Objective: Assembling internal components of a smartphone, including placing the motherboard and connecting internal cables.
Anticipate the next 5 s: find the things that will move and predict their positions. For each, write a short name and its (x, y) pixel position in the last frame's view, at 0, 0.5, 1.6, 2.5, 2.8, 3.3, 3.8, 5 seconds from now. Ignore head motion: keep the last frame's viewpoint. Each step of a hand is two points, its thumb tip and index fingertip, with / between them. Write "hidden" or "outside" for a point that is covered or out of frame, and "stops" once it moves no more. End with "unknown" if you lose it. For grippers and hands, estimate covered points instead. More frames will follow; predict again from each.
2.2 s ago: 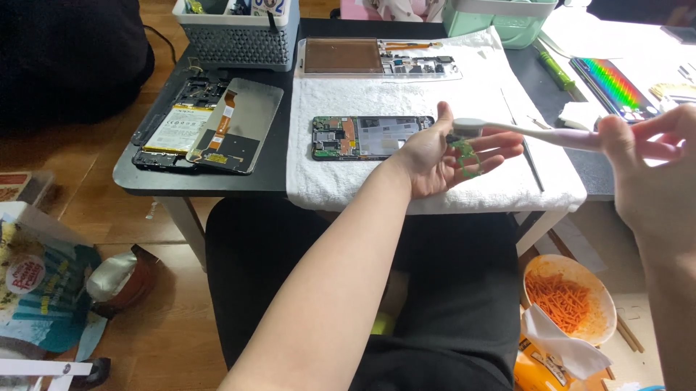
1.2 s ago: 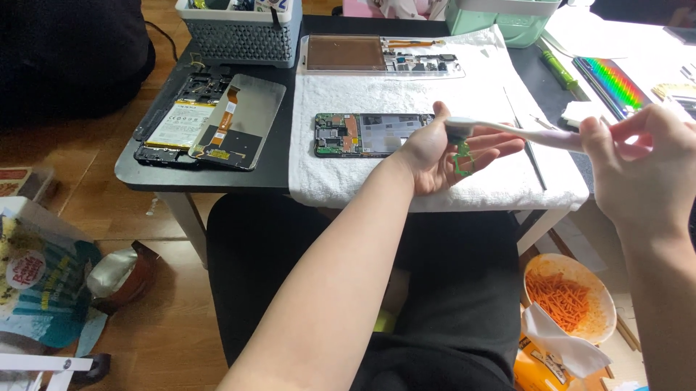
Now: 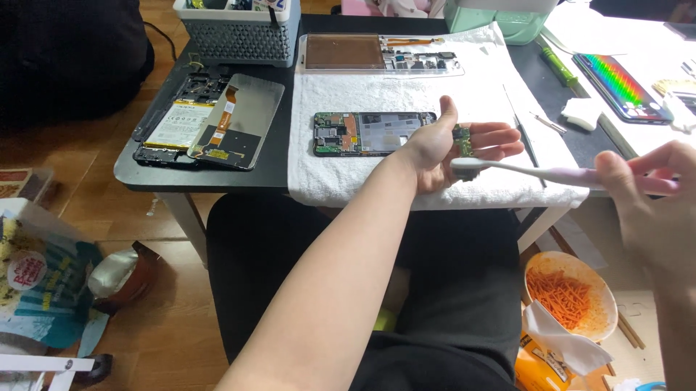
pink and white toothbrush: (565, 176) (675, 122) outside (693, 106) stops
small green circuit board: (464, 149) (463, 148) hidden hidden hidden hidden hidden (325, 117)
left hand: (445, 94)/(510, 132) (442, 93)/(501, 132) (417, 110)/(419, 124) (341, 128)/(331, 108) (341, 128)/(332, 110) (341, 128)/(330, 108) (341, 128)/(327, 107) (328, 118)/(323, 103)
right hand: (601, 150)/(624, 173) (674, 219)/(680, 153) (653, 107)/(681, 108) (442, 117)/(419, 111) (433, 117)/(412, 116) (426, 117)/(405, 115) (423, 116)/(405, 118) (424, 118)/(410, 119)

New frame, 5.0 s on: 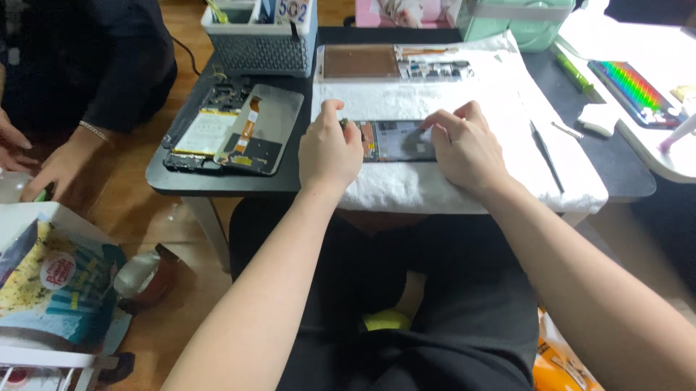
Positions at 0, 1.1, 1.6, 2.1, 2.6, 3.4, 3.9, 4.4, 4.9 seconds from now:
small green circuit board: (344, 124) (406, 113) (424, 117) (449, 108) (451, 105) (444, 110) (442, 117) (442, 120) (429, 129)
left hand: (347, 125)/(342, 110) (398, 107)/(396, 93) (409, 113)/(419, 93) (431, 163)/(416, 102) (424, 156)/(418, 92) (438, 145)/(418, 106) (438, 139)/(418, 109) (434, 141)/(424, 114) (434, 152)/(429, 110)
right hand: (441, 124)/(426, 125) (458, 118)/(448, 112) (429, 125)/(430, 133) (453, 118)/(448, 125) (454, 119)/(452, 126) (446, 121)/(445, 128) (443, 122)/(444, 130) (449, 121)/(445, 132) (436, 127)/(435, 137)

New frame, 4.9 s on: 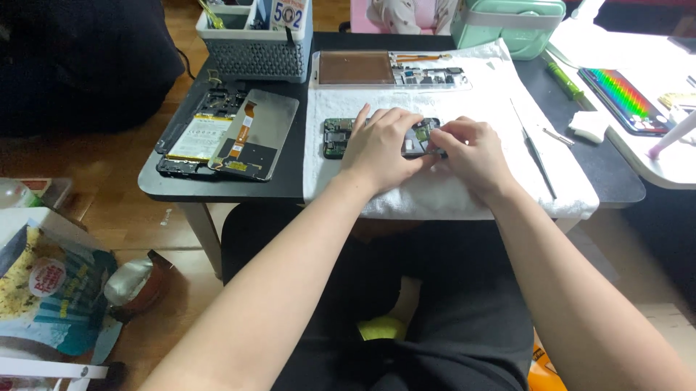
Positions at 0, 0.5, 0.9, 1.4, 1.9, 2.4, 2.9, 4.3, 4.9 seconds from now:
small green circuit board: (423, 135) (421, 125) (425, 123) (425, 125) (426, 121) (423, 121) (417, 122) (418, 127) (417, 120)
thin black-handled pry tool: (535, 152) (535, 152) (535, 152) (535, 152) (535, 152) (535, 152) (534, 154) (519, 122) (519, 122)
left hand: (428, 157)/(423, 116) (439, 153)/(421, 99) (436, 157)/(425, 98) (432, 158)/(424, 102) (427, 156)/(425, 97) (426, 157)/(421, 94) (426, 150)/(408, 81) (426, 151)/(406, 82) (418, 151)/(412, 82)
right hand: (430, 132)/(428, 142) (432, 131)/(430, 137) (436, 130)/(433, 134) (438, 131)/(432, 132) (441, 130)/(432, 130) (442, 129)/(435, 122) (520, 136)/(522, 118) (496, 112)/(491, 114) (497, 113)/(491, 113)

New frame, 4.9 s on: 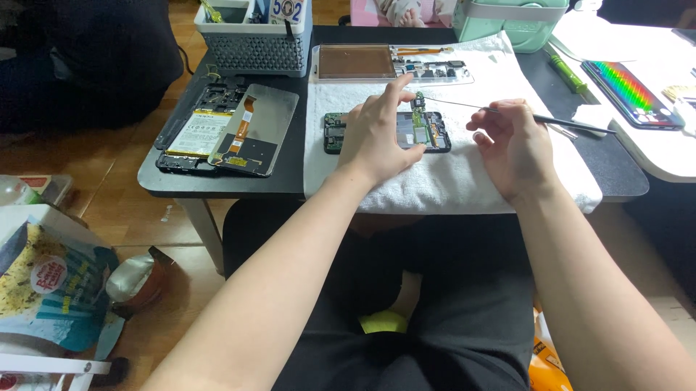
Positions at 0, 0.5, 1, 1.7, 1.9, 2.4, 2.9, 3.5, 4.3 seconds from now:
small green circuit board: (419, 115) (419, 115) (416, 115) (413, 114) (414, 114) (415, 114) (414, 113) (406, 110) (400, 106)
left hand: (420, 146)/(413, 77) (419, 145)/(413, 77) (429, 143)/(407, 75) (431, 139)/(403, 74) (430, 139)/(404, 73) (430, 139)/(403, 75) (422, 139)/(403, 73) (423, 130)/(390, 74) (419, 125)/(382, 75)
right hand: (499, 108)/(494, 108) (503, 107)/(494, 108) (506, 103)/(506, 110) (504, 106)/(503, 111) (505, 104)/(503, 110) (504, 106)/(501, 111) (505, 104)/(496, 108) (503, 106)/(504, 112) (510, 109)/(513, 115)

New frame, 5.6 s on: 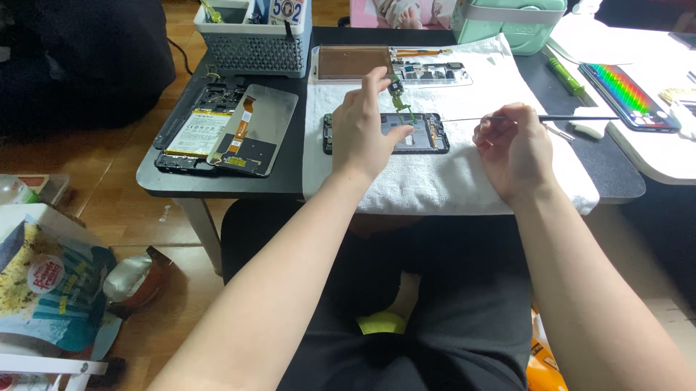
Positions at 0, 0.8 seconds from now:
left hand: (413, 128)/(388, 73) (426, 133)/(405, 71)

